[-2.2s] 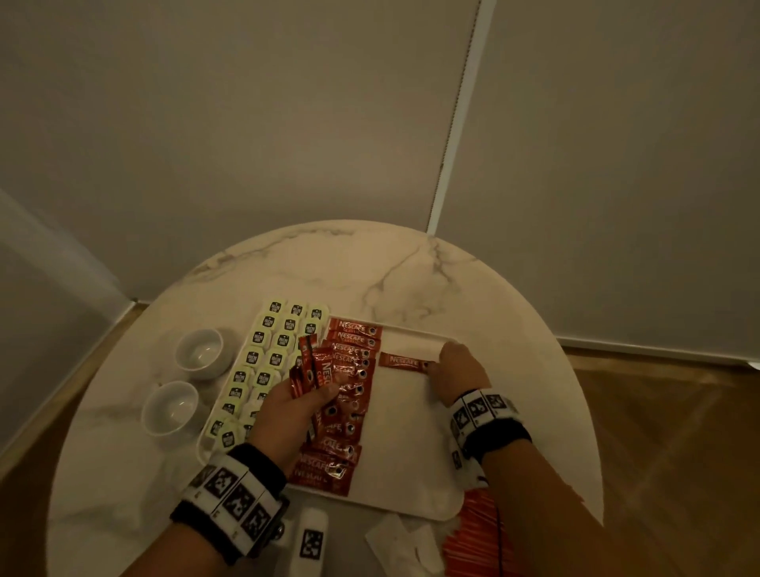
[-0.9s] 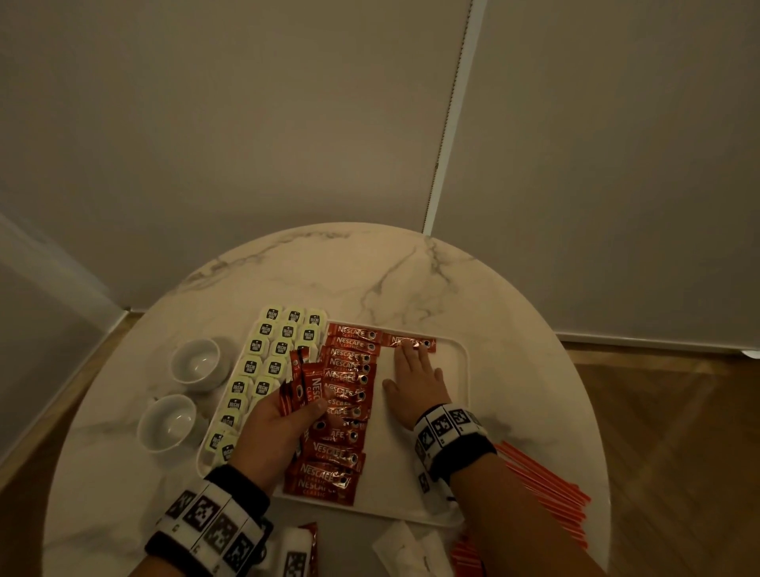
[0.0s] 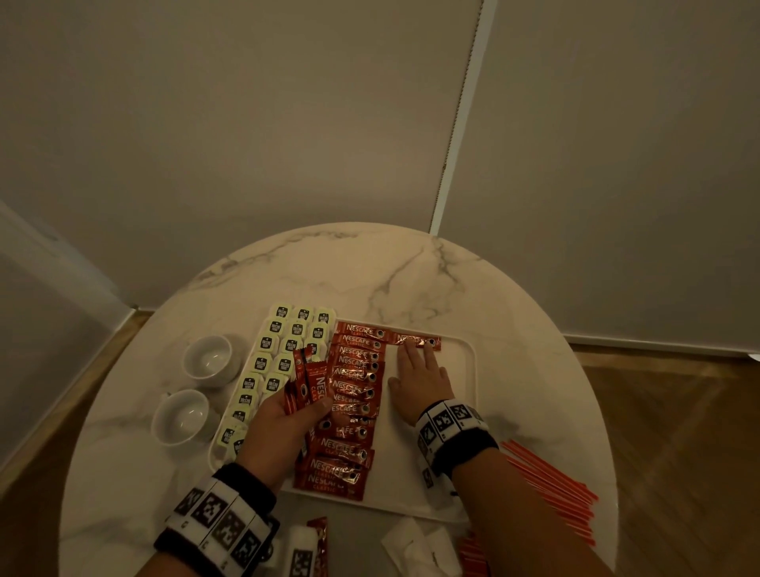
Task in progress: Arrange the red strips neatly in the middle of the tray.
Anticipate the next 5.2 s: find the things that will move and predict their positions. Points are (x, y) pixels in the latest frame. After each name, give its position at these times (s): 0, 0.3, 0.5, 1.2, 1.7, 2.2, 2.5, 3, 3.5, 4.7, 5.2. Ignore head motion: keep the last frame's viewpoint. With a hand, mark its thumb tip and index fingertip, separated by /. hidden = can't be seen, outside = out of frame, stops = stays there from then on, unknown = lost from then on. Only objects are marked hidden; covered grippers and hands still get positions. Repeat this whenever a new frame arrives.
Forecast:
bunch of red Nescafe sachets: (308, 385) (307, 387) (307, 388) (351, 387) (325, 394) (322, 396) (318, 396) (315, 395) (316, 394) (370, 433) (360, 439)
red Nescafe sachet: hidden hidden hidden hidden hidden hidden hidden hidden hidden (401, 382) (384, 386)
left hand: (327, 398)/(332, 396) (326, 400)/(331, 395) (327, 402)/(330, 396) (373, 392)/(373, 393) (349, 401)/(352, 395) (348, 406)/(351, 404) (343, 407)/(348, 406) (339, 406)/(344, 403) (341, 404)/(344, 398) (371, 389)/(383, 387) (380, 378)/(378, 387)
right hand: (391, 377)/(401, 344) (391, 376)/(400, 343) (390, 375)/(401, 342) (426, 378)/(415, 375) (435, 373)/(431, 353) (410, 398)/(405, 355) (408, 392)/(403, 351) (405, 388)/(403, 348) (408, 391)/(402, 347) (408, 391)/(411, 389) (414, 407)/(409, 400)

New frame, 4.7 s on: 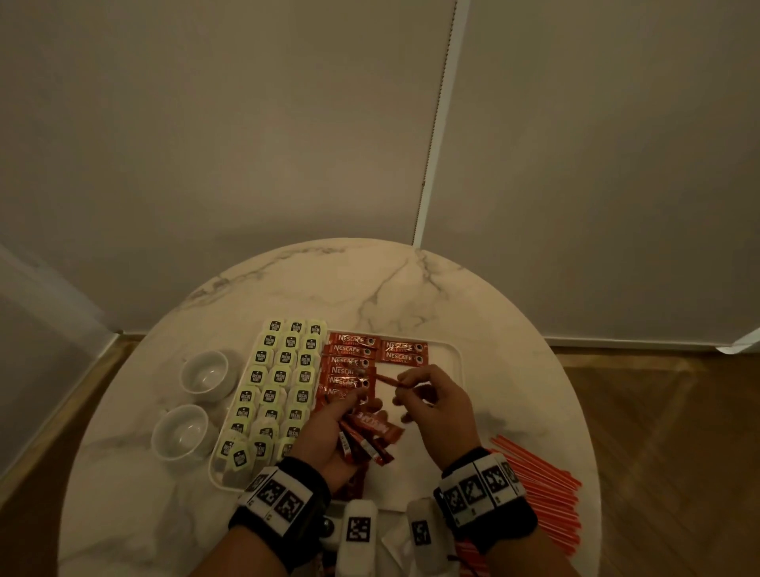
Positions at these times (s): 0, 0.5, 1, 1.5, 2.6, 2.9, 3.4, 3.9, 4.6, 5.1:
bunch of red Nescafe sachets: (366, 433) (357, 438) (342, 436) (326, 438) (342, 417) (349, 409) (342, 432) (326, 431) (312, 431) (312, 431)
red Nescafe sachet: (393, 382) (377, 386) (418, 381) (405, 379) (402, 369) stops
red Nescafe sachet: hidden hidden hidden hidden hidden (376, 395) (418, 410) (405, 421) (404, 387) (402, 383)
left hand: (366, 391)/(376, 390) (374, 380)/(372, 389) (351, 379)/(346, 393) (335, 387)/(333, 396) (339, 393)/(343, 380) (343, 377)/(361, 369) (338, 392)/(350, 386) (320, 394)/(333, 388) (311, 395)/(323, 387) (312, 396)/(324, 386)
right hand: (400, 391)/(403, 389) (407, 406)/(401, 399) (439, 387)/(429, 384) (403, 411)/(406, 379) (381, 382)/(384, 392) (375, 397)/(376, 404) (401, 425)/(404, 435) (423, 464)/(394, 420) (400, 428)/(396, 382) (396, 427)/(393, 377)

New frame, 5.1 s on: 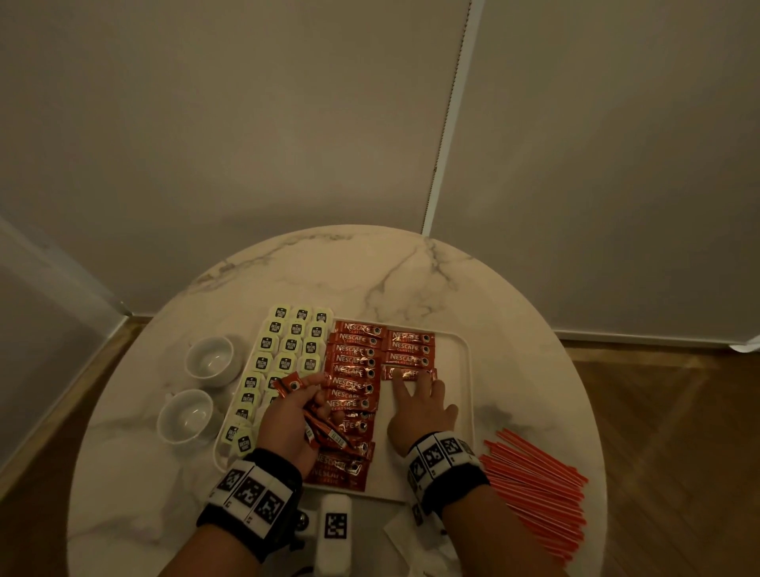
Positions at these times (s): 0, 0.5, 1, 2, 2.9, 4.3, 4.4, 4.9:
bunch of red Nescafe sachets: (317, 420) (319, 421) (323, 421) (353, 395) (353, 415) (360, 428) stops
red Nescafe sachet: hidden hidden hidden (406, 386) (407, 403) (407, 384) stops
left hand: (317, 385)/(329, 375) (318, 387)/(329, 376) (322, 387)/(334, 377) (381, 381)/(386, 380) (372, 410)/(383, 409) (378, 441)/(391, 434) (378, 440)/(390, 434) (376, 388)/(396, 384)
right hand: (402, 417)/(399, 368) (400, 416)/(399, 368) (400, 413)/(398, 359) (411, 392)/(404, 352) (414, 396)/(405, 389) (403, 426)/(407, 383) (405, 425)/(408, 382) (377, 427)/(375, 423)

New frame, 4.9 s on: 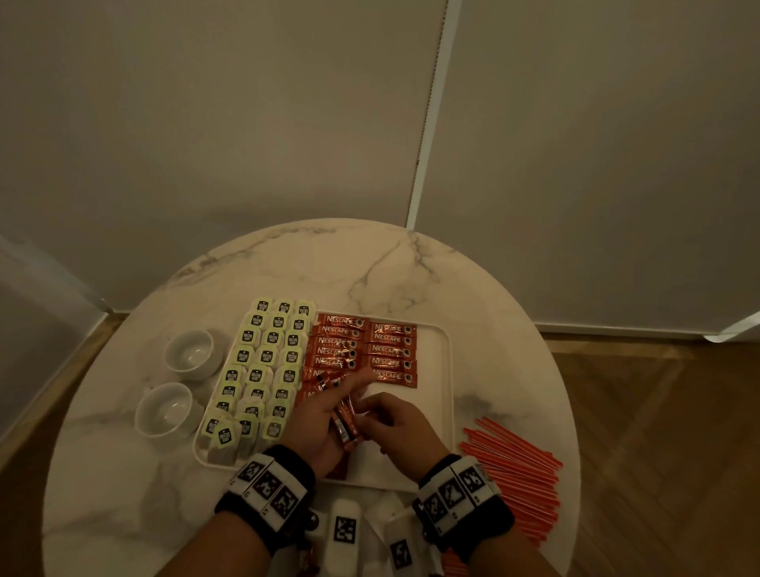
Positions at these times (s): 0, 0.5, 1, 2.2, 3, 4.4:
bunch of red Nescafe sachets: (342, 416) (347, 433) (347, 395) (322, 406) (327, 400) hidden
red Nescafe sachet: (353, 416) (369, 430) (388, 400) (391, 394) (388, 389) hidden
left hand: (354, 377)/(375, 373) (360, 388)/(383, 387) (367, 393)/(369, 407) (335, 401)/(348, 411) (338, 403)/(346, 404) (378, 406)/(347, 343)
right hand: (356, 416)/(354, 412) (368, 419)/(366, 414) (409, 392)/(391, 398) (392, 439)/(388, 394) (388, 437)/(385, 391) (378, 394)/(379, 392)

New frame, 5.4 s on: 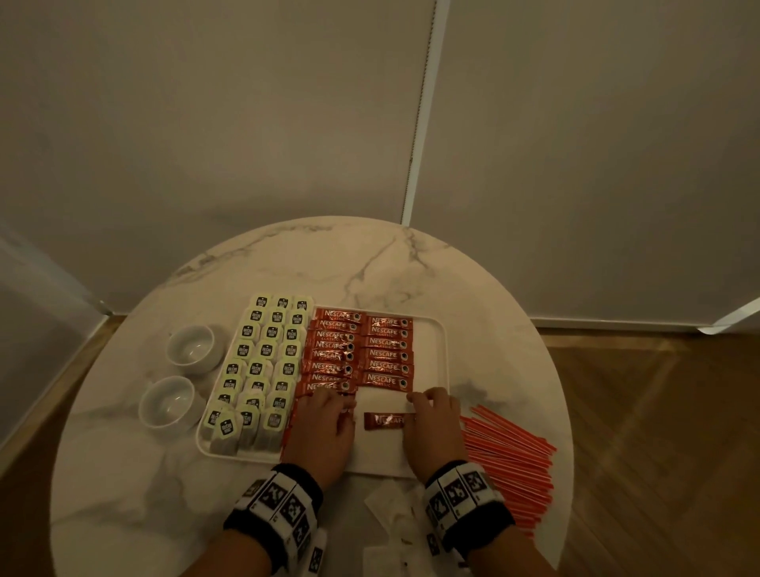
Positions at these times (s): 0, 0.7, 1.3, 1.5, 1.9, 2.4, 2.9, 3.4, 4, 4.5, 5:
red Nescafe sachet: (388, 420) (381, 400) stops
red Nescafe sachet: hidden (307, 541) (307, 541) (307, 541) (307, 541) (307, 541) (307, 541) (270, 537) (365, 441) (383, 372) (385, 371)
left hand: (348, 414)/(355, 402) (346, 412)/(343, 378) (343, 416)/(340, 383) (343, 415)/(341, 382) (342, 414)/(340, 382) (336, 419)/(335, 385) (300, 450)/(295, 453) (267, 546)/(265, 524) (350, 440)/(353, 451) (351, 375)/(365, 367) (367, 400)/(382, 395)
right hand: (410, 407)/(408, 388) (382, 439)/(378, 395) (380, 432)/(378, 385) (381, 434)/(379, 386) (379, 437)/(379, 386) (380, 436)/(380, 386) (326, 476)/(334, 481) (290, 538)/(303, 511) (386, 438)/(383, 433) (412, 378)/(410, 373) (410, 373)/(413, 369)

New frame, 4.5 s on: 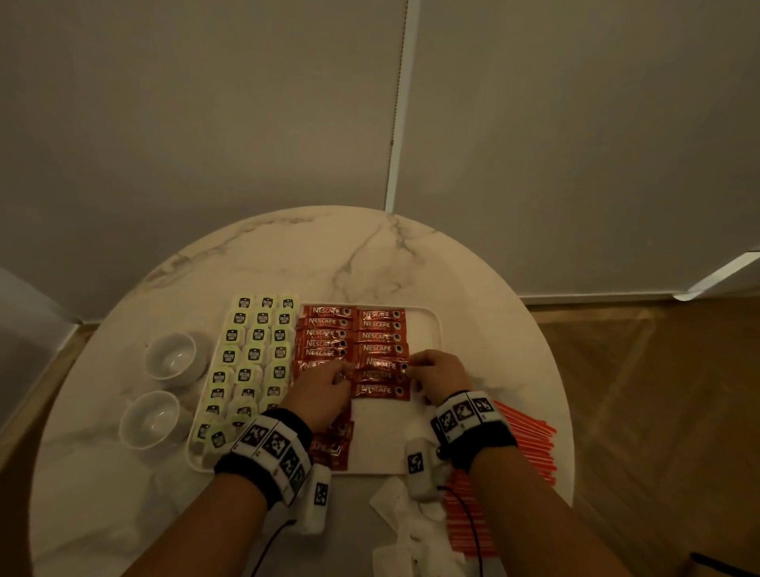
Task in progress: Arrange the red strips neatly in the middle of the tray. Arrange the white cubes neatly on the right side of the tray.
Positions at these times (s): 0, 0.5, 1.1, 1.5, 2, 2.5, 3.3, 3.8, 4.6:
stack of white sugar packets: (391, 501) (391, 501) (404, 508) (407, 508) (362, 461) (370, 434) (313, 424) (315, 424) (369, 409)
white sugar packet: hidden hidden (427, 506) (423, 507) (419, 455) (402, 436) (378, 413) (367, 402) (411, 409)
left hand: (347, 375)/(360, 365) (365, 398)/(380, 392) (392, 493)/(402, 480) (384, 515)/(399, 482) (357, 465)/(363, 450) (359, 428)/(378, 423) (304, 422)/(312, 422) (308, 423)/(316, 420) (384, 433)/(391, 437)
right hand: (409, 372)/(407, 367) (407, 366)/(409, 362) (414, 516)/(419, 489) (405, 533)/(423, 491) (429, 451)/(426, 437) (411, 429)/(399, 401) (388, 399)/(379, 394) (384, 376)/(383, 371) (420, 397)/(417, 388)

